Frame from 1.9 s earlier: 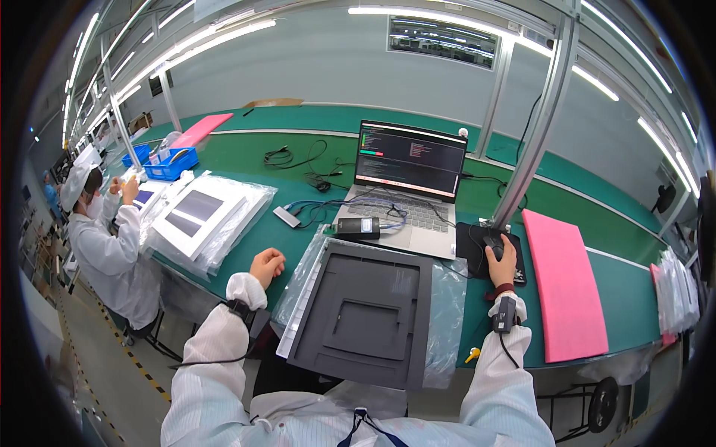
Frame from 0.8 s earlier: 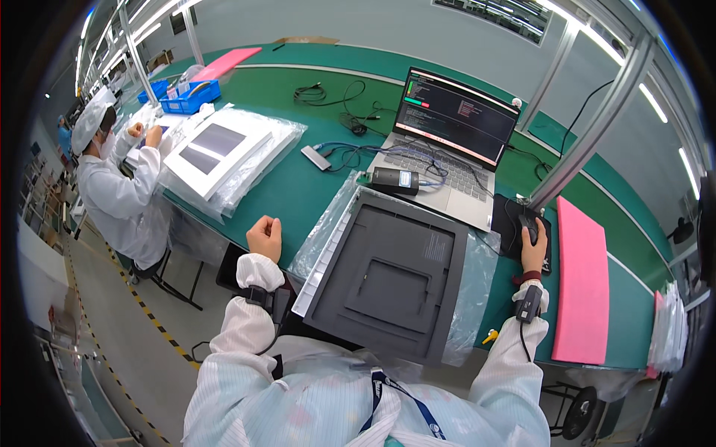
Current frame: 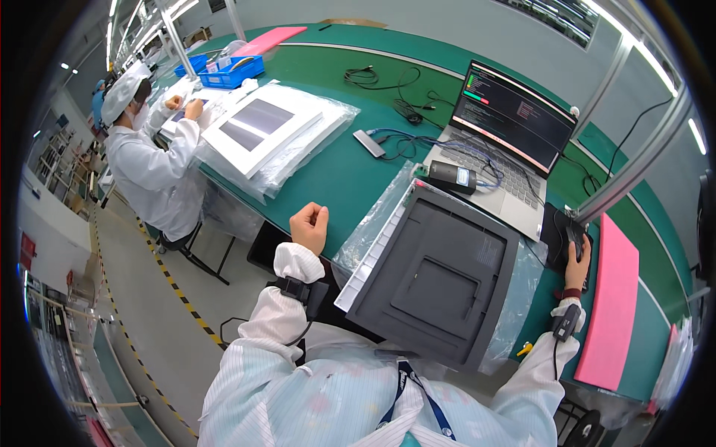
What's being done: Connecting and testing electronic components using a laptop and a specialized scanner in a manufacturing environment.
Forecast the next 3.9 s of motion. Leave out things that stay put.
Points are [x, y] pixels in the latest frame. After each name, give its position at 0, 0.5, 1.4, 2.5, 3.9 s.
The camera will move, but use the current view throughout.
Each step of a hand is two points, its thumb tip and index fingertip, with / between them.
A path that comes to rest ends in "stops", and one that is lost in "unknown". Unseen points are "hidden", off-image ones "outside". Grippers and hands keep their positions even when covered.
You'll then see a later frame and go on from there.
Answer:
left hand: [324, 207]/[322, 220] [318, 196]/[319, 209] [319, 154]/[320, 162] [321, 160]/[312, 171] [331, 174]/[317, 168]

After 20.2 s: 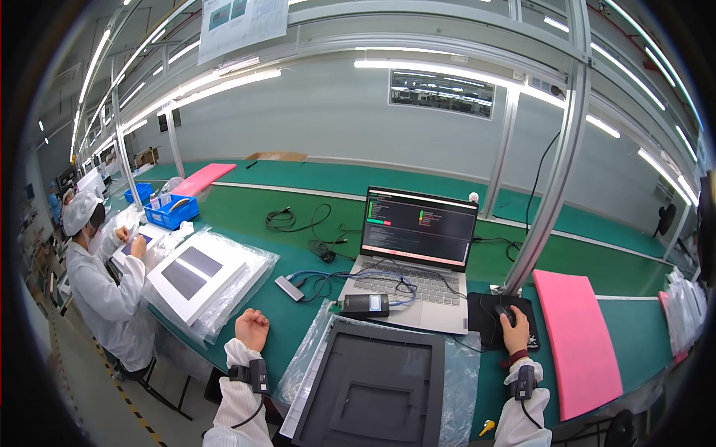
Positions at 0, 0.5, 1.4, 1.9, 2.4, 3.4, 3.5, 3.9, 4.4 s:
right hand: [504, 317]/[513, 308] [505, 318]/[514, 308] [516, 312]/[519, 306] [536, 320]/[541, 313] [534, 317]/[539, 312] [536, 317]/[538, 321] [537, 315]/[534, 326] [530, 314]/[524, 330] [529, 318]/[529, 330]

